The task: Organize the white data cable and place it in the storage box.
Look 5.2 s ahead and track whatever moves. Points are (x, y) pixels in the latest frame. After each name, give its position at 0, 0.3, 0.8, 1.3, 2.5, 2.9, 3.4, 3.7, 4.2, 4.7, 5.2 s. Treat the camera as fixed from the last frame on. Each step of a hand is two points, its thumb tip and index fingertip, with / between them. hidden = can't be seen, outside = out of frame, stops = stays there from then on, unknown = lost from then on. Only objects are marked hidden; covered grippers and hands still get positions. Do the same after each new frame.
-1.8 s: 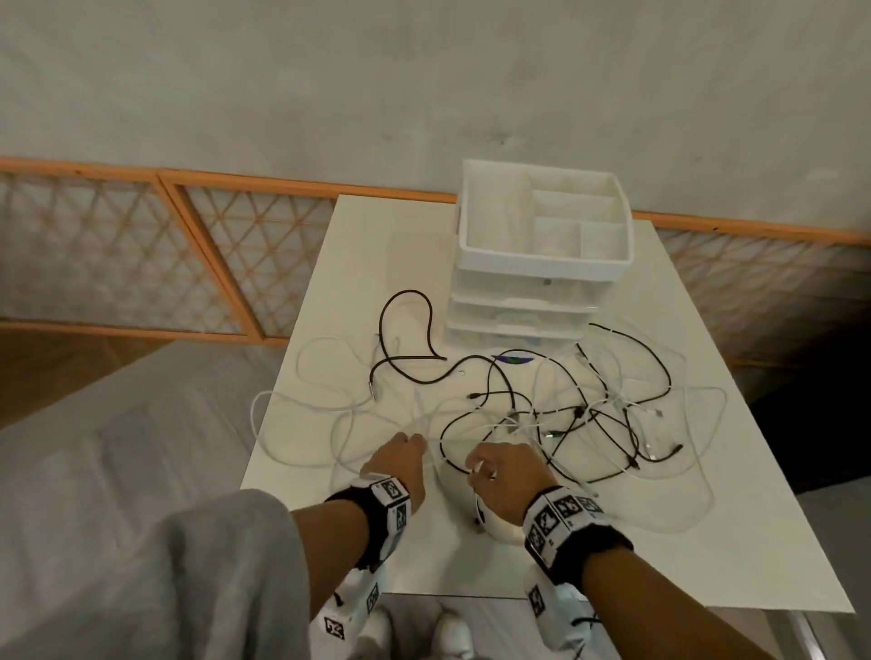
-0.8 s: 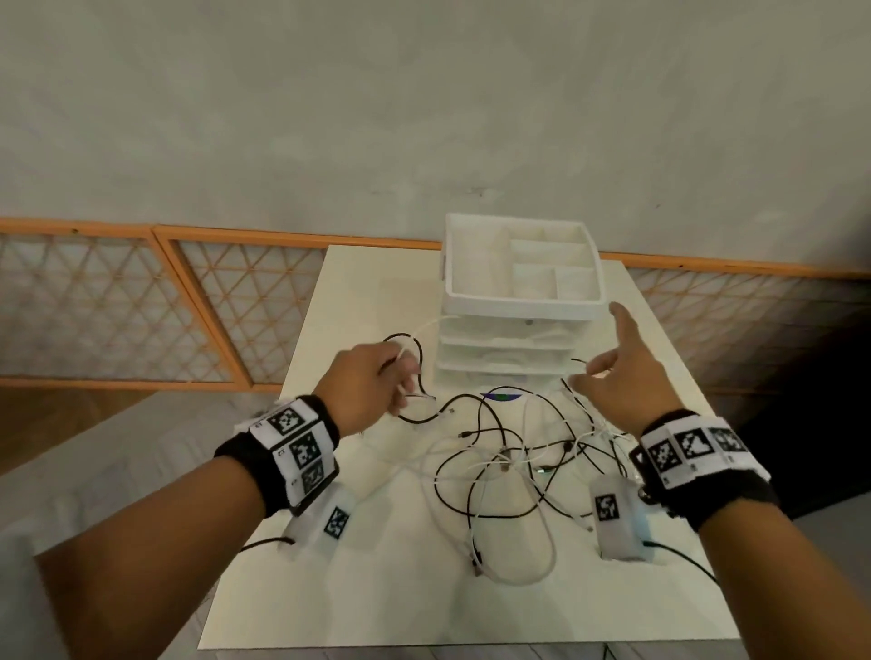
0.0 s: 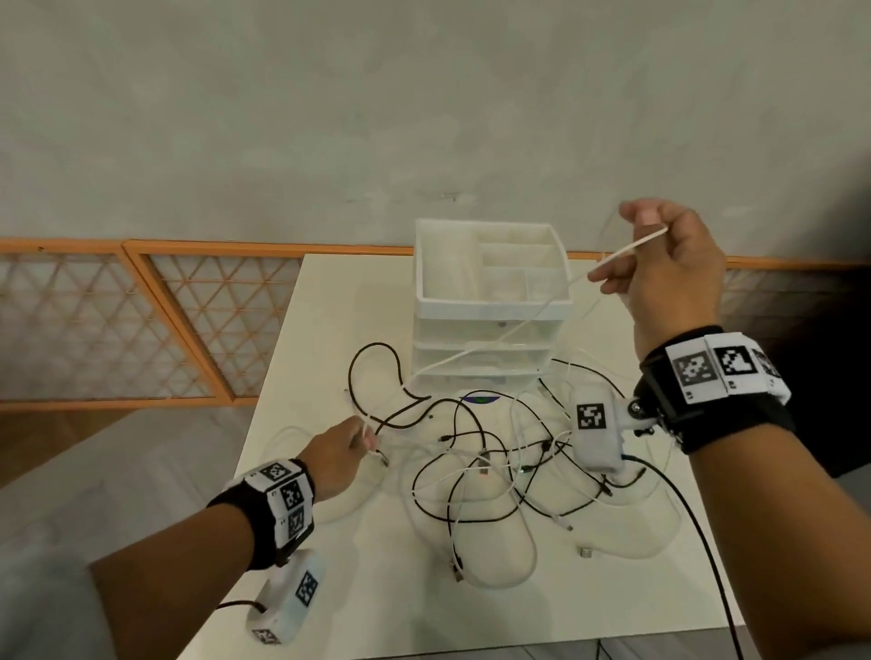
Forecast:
white data cables: (504, 335) (507, 324) (493, 363) (492, 318) (503, 246) (497, 321) (495, 375) (469, 436) (475, 387) (407, 423) (492, 278)
left hand: (363, 440)/(369, 454) (388, 378)/(400, 393) (374, 391)/(388, 409) (433, 313)/(452, 332) (553, 321)/(547, 310) (453, 330)/(470, 348) (365, 414)/(368, 436) (349, 415)/(347, 443) (345, 410)/(359, 434) (386, 412)/(397, 436) (413, 341)/(427, 366)
right hand: (646, 212)/(629, 211) (619, 235)/(625, 205) (593, 278)/(611, 239) (540, 282)/(542, 286) (561, 156)/(545, 172) (550, 307)/(599, 258) (624, 318)/(611, 373) (593, 404)/(581, 419) (570, 387)/(588, 335) (428, 407)/(415, 419) (591, 329)/(598, 253)

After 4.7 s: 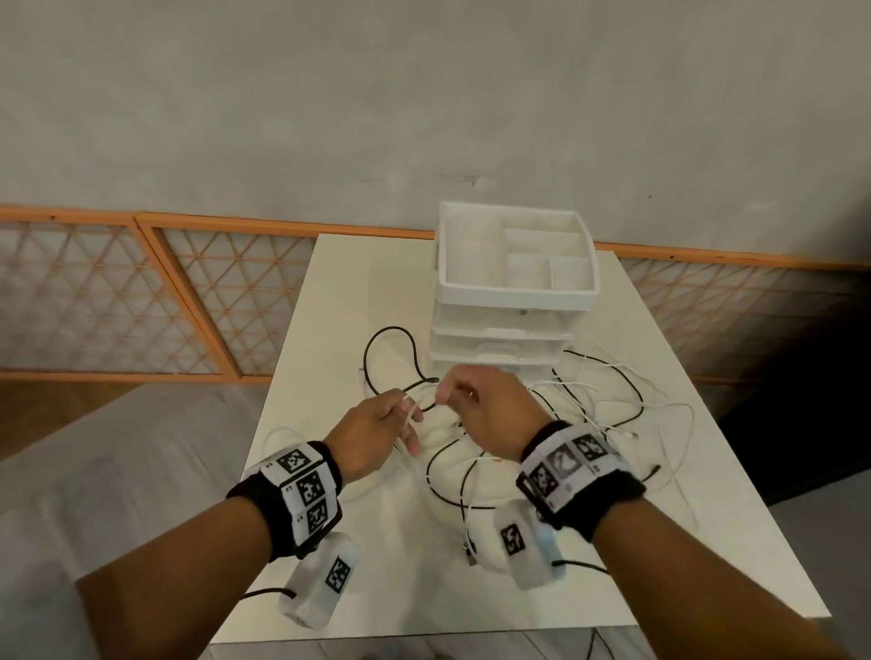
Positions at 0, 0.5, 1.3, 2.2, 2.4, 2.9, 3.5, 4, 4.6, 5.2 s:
white data cables: (429, 408) (524, 264) (583, 307) (499, 365) (488, 376) (493, 333) (478, 428) (478, 365) (498, 344) (512, 312)
left hand: (407, 396)/(418, 421) (440, 325)/(453, 352) (445, 377)/(442, 408) (466, 353)/(479, 378) (457, 376)/(464, 405) (416, 331)/(413, 366) (408, 413)/(419, 436) (401, 352)/(408, 381) (471, 347)/(469, 375) (412, 329)/(411, 357)
right hand: (451, 393)/(438, 405) (622, 321)/(634, 242) (724, 191)/(703, 197) (513, 366)/(516, 384) (515, 377)/(508, 370) (592, 382)/(573, 375) (531, 444)/(537, 427) (543, 387)/(561, 357) (537, 335)/(536, 312) (629, 231)/(609, 249)

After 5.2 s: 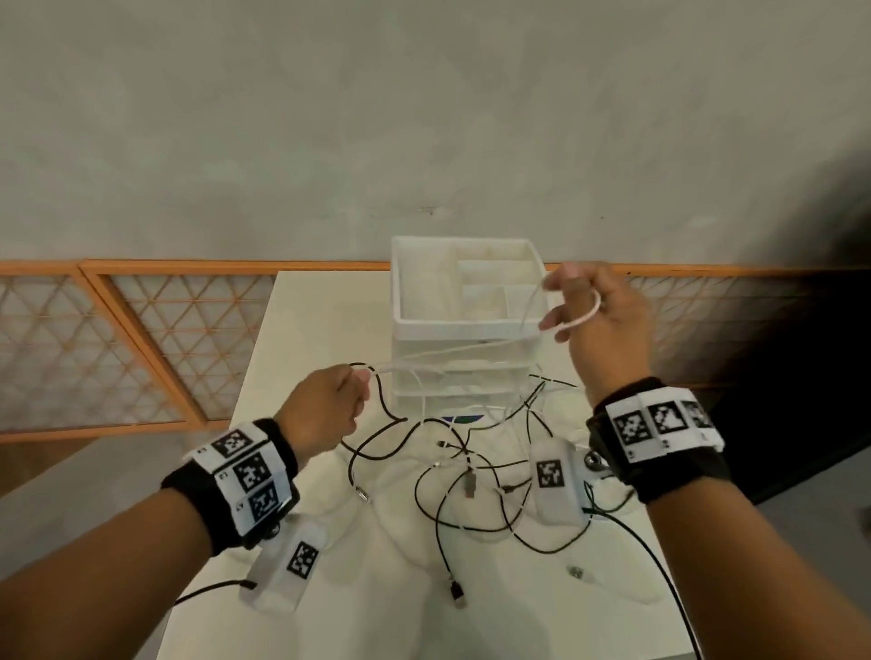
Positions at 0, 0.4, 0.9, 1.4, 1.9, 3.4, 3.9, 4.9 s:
white data cables: (463, 350) (435, 335) (461, 311) (475, 364) (454, 382) (392, 372) (418, 391) (427, 361)
left hand: (365, 371)/(365, 401) (301, 308)/(307, 325) (326, 319)/(320, 349) (354, 357)/(339, 389) (374, 338)/(355, 378) (380, 379)/(353, 414) (315, 371)/(317, 386) (366, 359)/(383, 357)
right hand: (567, 264)/(550, 282) (578, 363)/(572, 392) (639, 275)/(640, 255) (645, 208)/(633, 213) (575, 352)/(574, 308) (409, 398)/(406, 419) (515, 350)/(506, 297) (491, 315)/(467, 322)

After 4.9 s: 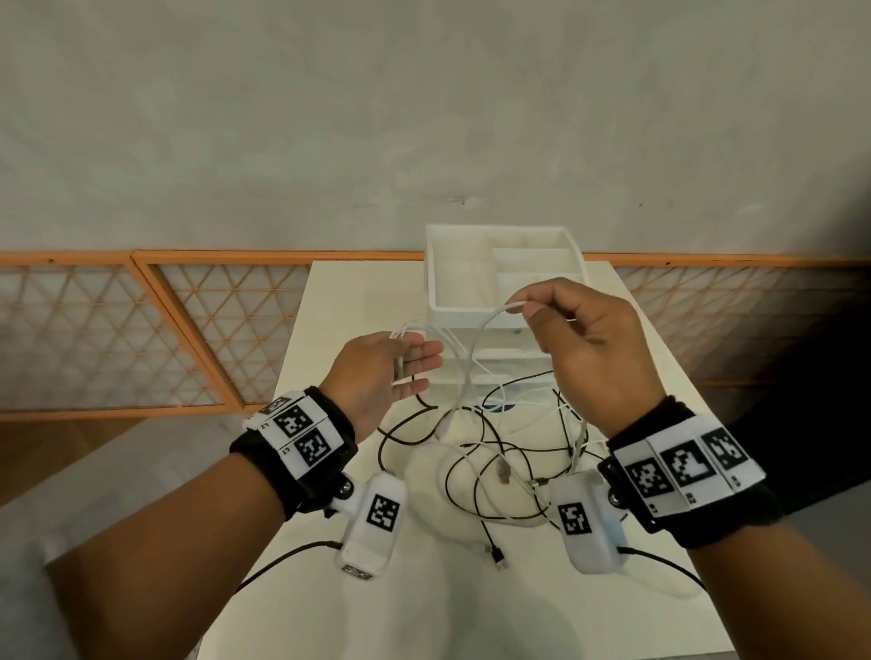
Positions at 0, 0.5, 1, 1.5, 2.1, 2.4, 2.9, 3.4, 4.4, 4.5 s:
white data cables: (465, 347) (493, 350) (493, 295) (525, 285) (523, 333) (493, 299) (510, 309) (545, 292) (505, 302) (525, 274)
left hand: (404, 345)/(421, 343) (459, 375)/(465, 387) (388, 258)/(387, 275) (505, 303)/(516, 306) (419, 385)/(417, 400) (419, 376)/(402, 403) (438, 338)/(435, 365) (497, 218)/(472, 271) (434, 292)/(406, 334) (433, 335)/(397, 374)
right hand: (532, 302)/(508, 308) (561, 275)/(538, 273) (583, 445)/(592, 459) (546, 202)/(525, 212) (669, 224)/(642, 233) (712, 144)/(680, 148) (670, 297)/(660, 256) (535, 379)/(556, 399) (606, 319)/(597, 335) (639, 250)/(630, 261)

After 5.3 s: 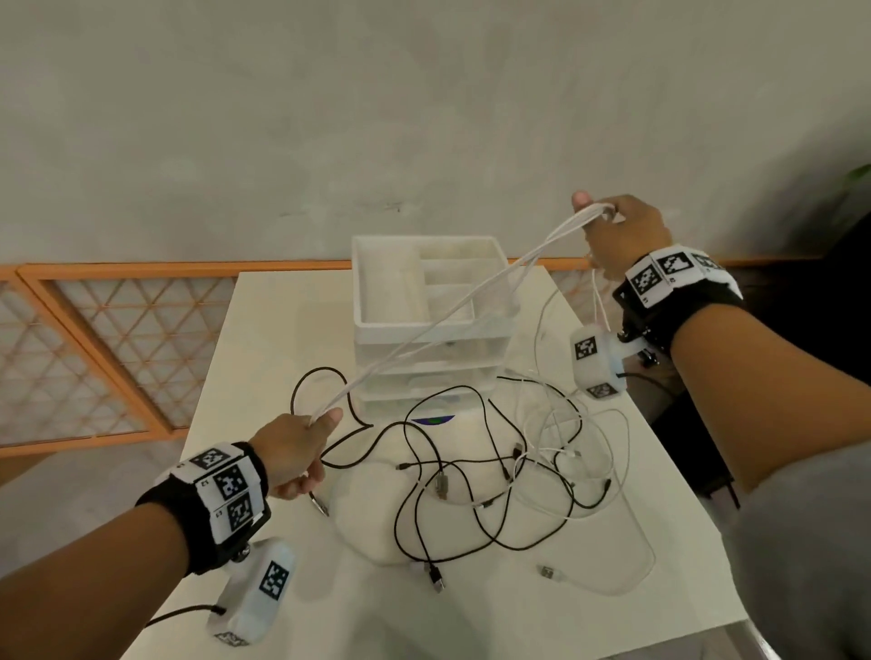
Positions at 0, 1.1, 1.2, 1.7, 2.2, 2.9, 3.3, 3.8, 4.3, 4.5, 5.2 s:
white data cables: (467, 299) (514, 276) (504, 275) (457, 357) (432, 350) (390, 353) (431, 371) (444, 371) (468, 347) (465, 337) (430, 378)
left hand: (338, 407)/(319, 450) (410, 376)/(412, 399) (402, 370)/(387, 395) (355, 381)/(335, 410) (381, 335)/(390, 345) (350, 347)/(354, 367) (352, 405)/(352, 429) (321, 413)/(322, 435) (361, 413)/(358, 438) (361, 403)/(358, 429) (421, 342)/(397, 398)
right hand: (569, 189)/(581, 216) (594, 128)/(595, 145) (593, 139)/(591, 148) (564, 351)/(563, 339) (445, 485)/(437, 464) (438, 326)/(429, 319) (569, 200)/(566, 206) (612, 219)/(600, 221) (624, 111)/(605, 129) (621, 117)/(612, 124) (412, 404)/(412, 394)

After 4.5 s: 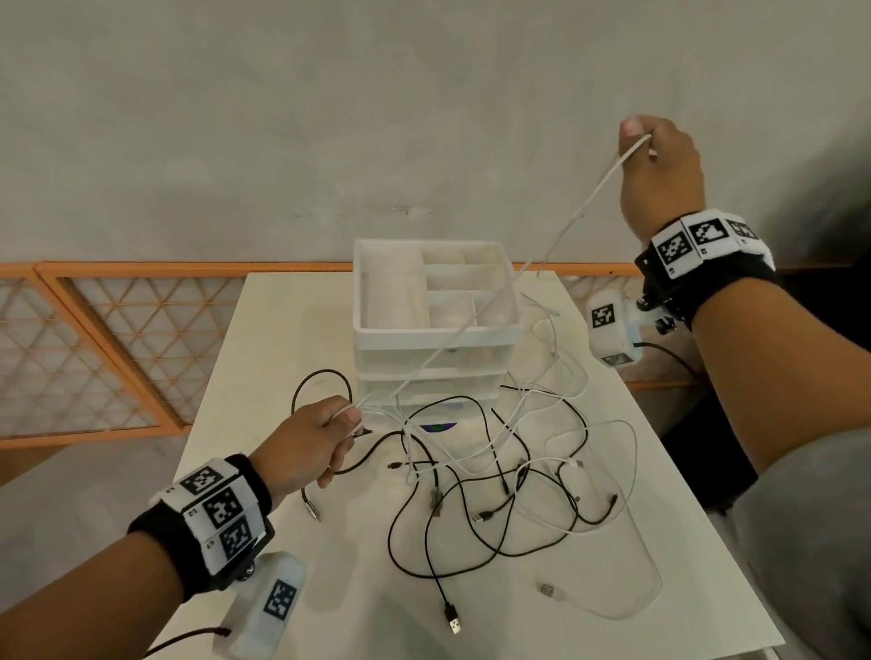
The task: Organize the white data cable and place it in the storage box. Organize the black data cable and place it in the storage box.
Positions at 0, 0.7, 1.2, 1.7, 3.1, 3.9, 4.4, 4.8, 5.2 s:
white data cables: (463, 347) (423, 390) (446, 426) (401, 423) (400, 389) (397, 385) (427, 348) (397, 438) (430, 362)
thick black data cable: (357, 435) (357, 435) (357, 435) (357, 435) (387, 417) (396, 422) (379, 467) (438, 404) (417, 398)
left hand: (356, 412)/(352, 438) (414, 353)/(388, 409) (327, 458)/(335, 485) (372, 455)/(348, 485) (372, 394)/(353, 431) (346, 361)/(358, 382) (412, 349)/(420, 374) (330, 416)/(317, 447) (411, 353)/(414, 384)
right hand: (630, 121)/(622, 128) (405, 415)/(406, 405) (515, 410)/(503, 363) (423, 409)/(414, 390) (470, 453)/(433, 455) (512, 376)/(478, 364) (448, 366)/(414, 369) (627, 326)/(598, 307) (411, 409)/(419, 407)

